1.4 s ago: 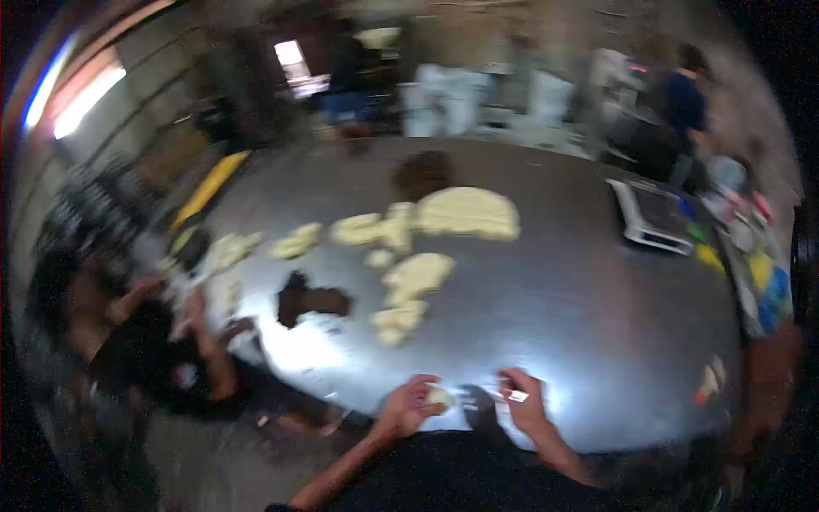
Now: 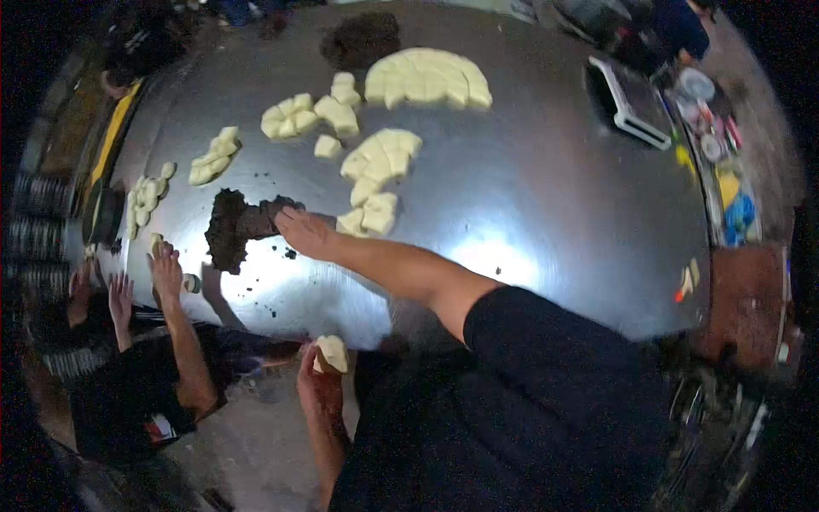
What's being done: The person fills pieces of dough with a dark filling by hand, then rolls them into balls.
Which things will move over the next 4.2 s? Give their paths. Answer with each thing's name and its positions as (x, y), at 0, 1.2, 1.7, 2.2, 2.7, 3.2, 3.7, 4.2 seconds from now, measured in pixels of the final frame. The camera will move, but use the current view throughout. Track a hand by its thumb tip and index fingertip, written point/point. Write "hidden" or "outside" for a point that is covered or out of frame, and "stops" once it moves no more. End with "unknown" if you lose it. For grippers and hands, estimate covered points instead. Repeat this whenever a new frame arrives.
pale dough piece: (330, 355) (421, 267) (476, 252) (495, 316) (485, 316) (477, 315) (469, 315) (467, 315)
pale dough piece: hidden hidden hidden (374, 261) (372, 277) (373, 318) (370, 335) hidden
left hand: (314, 349)/(320, 338) (405, 261)/(398, 235) (461, 270)/(471, 249) (448, 310)/(453, 300) (380, 274)/(370, 265) (375, 308)/(363, 297) (367, 324)/(366, 312) (381, 347)/(375, 358)
right hand: (289, 233)/(287, 229) (454, 289)/(466, 272) (491, 291)/(501, 281) (500, 304)/(498, 284) (459, 298)/(457, 292) (447, 308)/(447, 301) (460, 316)/(459, 305) (450, 295)/(451, 282)

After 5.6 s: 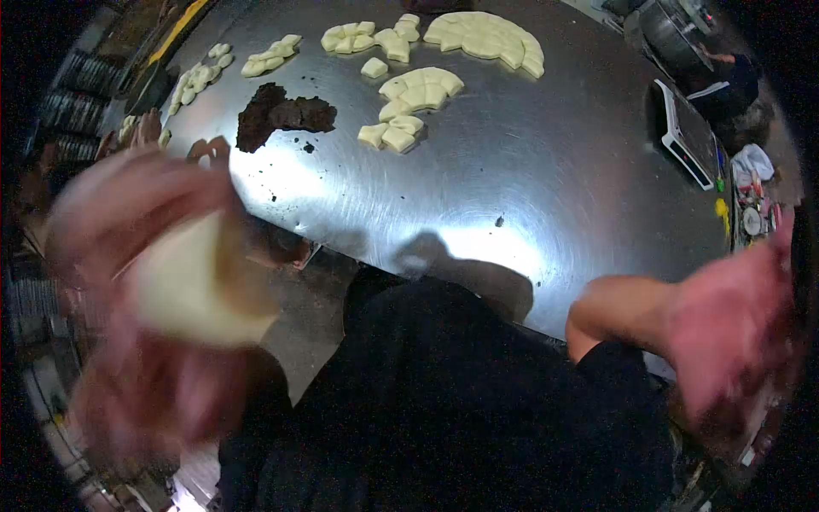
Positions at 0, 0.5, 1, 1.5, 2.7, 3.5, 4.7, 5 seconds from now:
pale dough piece: (202, 282) (440, 139) (311, 211) (295, 192) (431, 136) hidden (437, 225) (444, 225)
pale dough piece: (372, 134) (372, 134) hidden hidden hidden (383, 141) (362, 210) (351, 214)
left hand: (175, 336)/(172, 242) (429, 120)/(440, 135) (299, 205)/(299, 201) (281, 187)/(291, 184) (413, 145)/(417, 127) (385, 150)/(384, 127) (365, 218)/(364, 204) (361, 224)/(356, 204)

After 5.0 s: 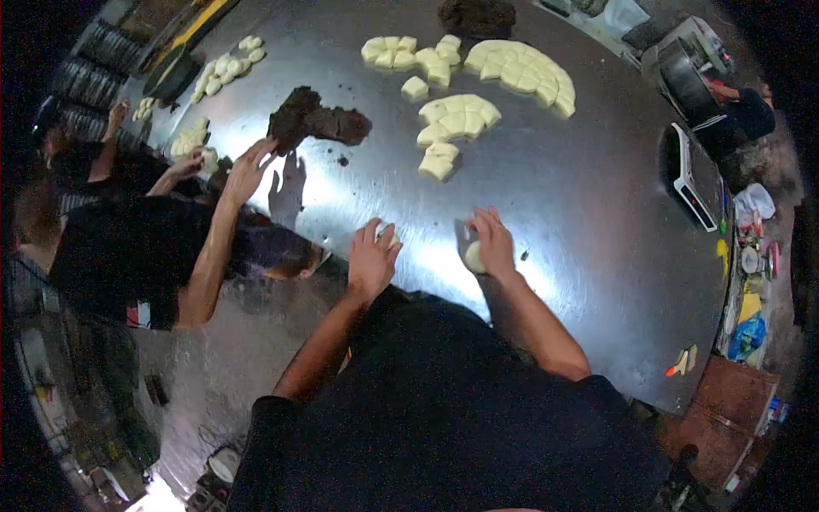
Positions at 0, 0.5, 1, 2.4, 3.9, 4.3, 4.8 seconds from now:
pale dough piece: (476, 256) (262, 88) (249, 83) stops
pale dough piece: (383, 234) (392, 240) (477, 237) (414, 172) (450, 245) (443, 248) (400, 186)
pale dough piece: (435, 168) (435, 168) (435, 168) (435, 168) (435, 168) (435, 168) (398, 225)
left hand: (396, 247)/(391, 226) (397, 242)/(393, 229) (398, 144)/(443, 180) (404, 168)/(412, 160) (436, 236)/(428, 223) (412, 168)/(401, 167) (401, 230)/(398, 214)
right hand: (469, 237)/(470, 219) (384, 166)/(383, 152) (497, 219)/(489, 225) (429, 181)/(441, 165) (469, 171)/(483, 141) (434, 213)/(437, 204) (426, 186)/(423, 165)

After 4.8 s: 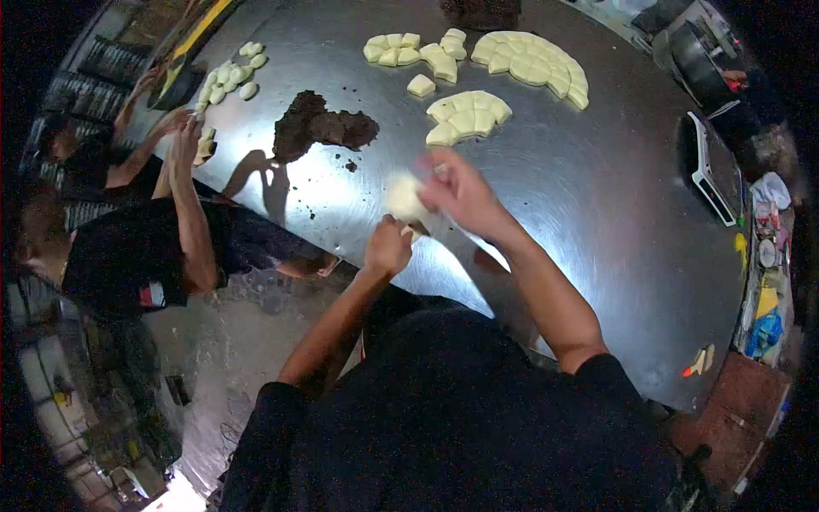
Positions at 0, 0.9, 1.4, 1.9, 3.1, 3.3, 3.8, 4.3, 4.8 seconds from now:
pale dough piece: (409, 230) (419, 214) (343, 243) (356, 162) (466, 154) (439, 145) (514, 177) (472, 255) (477, 264)
small lump of dark filling: hidden hidden (358, 129) (352, 157) hidden hidden hidden hidden hidden
left hand: (412, 235)/(409, 219) (351, 159)/(398, 183) (328, 235)/(339, 230) (340, 166)/(355, 158) (435, 155)/(448, 146) (424, 143)/(446, 143) (492, 168)/(508, 178) (468, 247)/(465, 244) (463, 241)/(462, 250)
right hand: (432, 197)/(429, 174) (450, 220)/(447, 210) (362, 140)/(361, 127) (387, 184)/(365, 163) (463, 185)/(471, 167) (458, 199)/(464, 181) (506, 207)/(519, 199) (530, 257)/(526, 250) (467, 207)/(481, 165)

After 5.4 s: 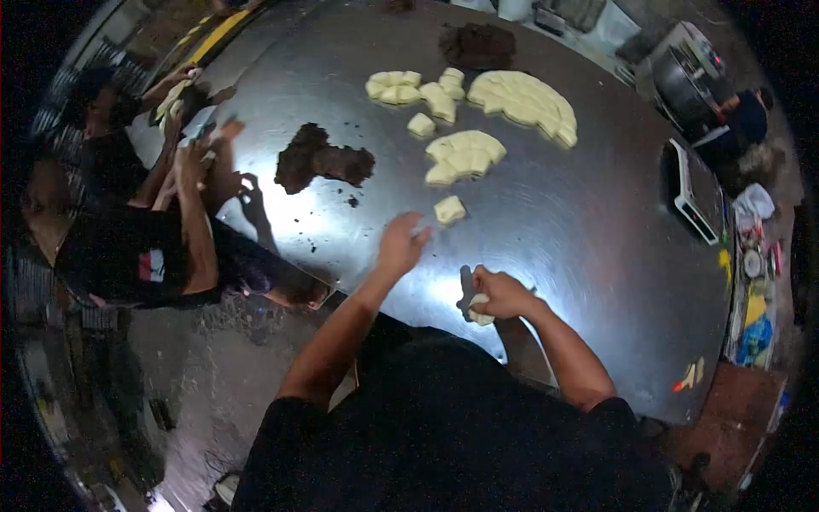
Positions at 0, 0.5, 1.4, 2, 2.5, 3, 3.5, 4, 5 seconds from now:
pale dough piece: (481, 308) (511, 306) hidden hidden hidden hidden hidden hidden hidden
pale dough piece: (449, 210) (427, 245) (519, 257) (371, 275) (341, 279) (392, 199) (453, 188) (499, 187) (452, 287)
small lump of dark filling: hidden hidden hidden hidden (360, 163) (400, 201) hidden hidden hidden
left hand: (428, 230)/(421, 218) (437, 253)/(433, 223) (540, 260)/(536, 261) (357, 261)/(364, 257) (322, 264)/(333, 259) (382, 192)/(396, 187) (491, 209)/(495, 178) (523, 215)/(546, 213) (469, 295)/(459, 299)
right hand: (471, 301)/(472, 279) (494, 301)/(493, 290) (562, 245)/(573, 239) (393, 240)/(391, 229) (361, 174)/(363, 172) (438, 218)/(420, 192) (519, 243)/(536, 231) (552, 257)/(567, 250) (529, 264)/(534, 239)

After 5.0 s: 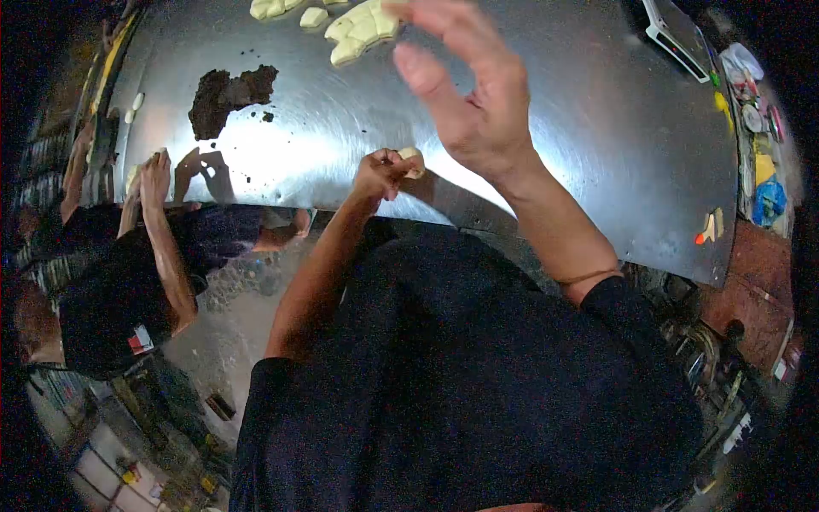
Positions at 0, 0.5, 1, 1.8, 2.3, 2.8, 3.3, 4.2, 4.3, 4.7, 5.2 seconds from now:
pale dough piece: (411, 161) (419, 174) (442, 143) (159, 84) (159, 84) hidden hidden hidden hidden hidden hidden
pale dough piece: (343, 54) (343, 54) (351, 79) (321, 159) (314, 158) (321, 146) (318, 144) (329, 144) stops
medium wedge of scored dough: (365, 26) (365, 26) (365, 26) (371, 20) outside (178, 92) stops
small cluster of dough pieces: (274, 6) (274, 6) (274, 6) (274, 6) (274, 6) outside outside (228, 41) stops
left hand: (411, 159)/(403, 168) (313, 113)/(318, 130) (357, 86)/(350, 75) (329, 158)/(319, 151) (325, 156)/(314, 151) (328, 158)/(315, 147) (329, 156)/(312, 143) (333, 161)/(319, 151) stops
right hand: (400, 75)/(389, 42) (383, 151)/(379, 132) (393, 136)/(395, 116) (356, 48)/(346, 20) outside (248, 20)/outside outside outside outside outside (310, 52)/(322, 7)

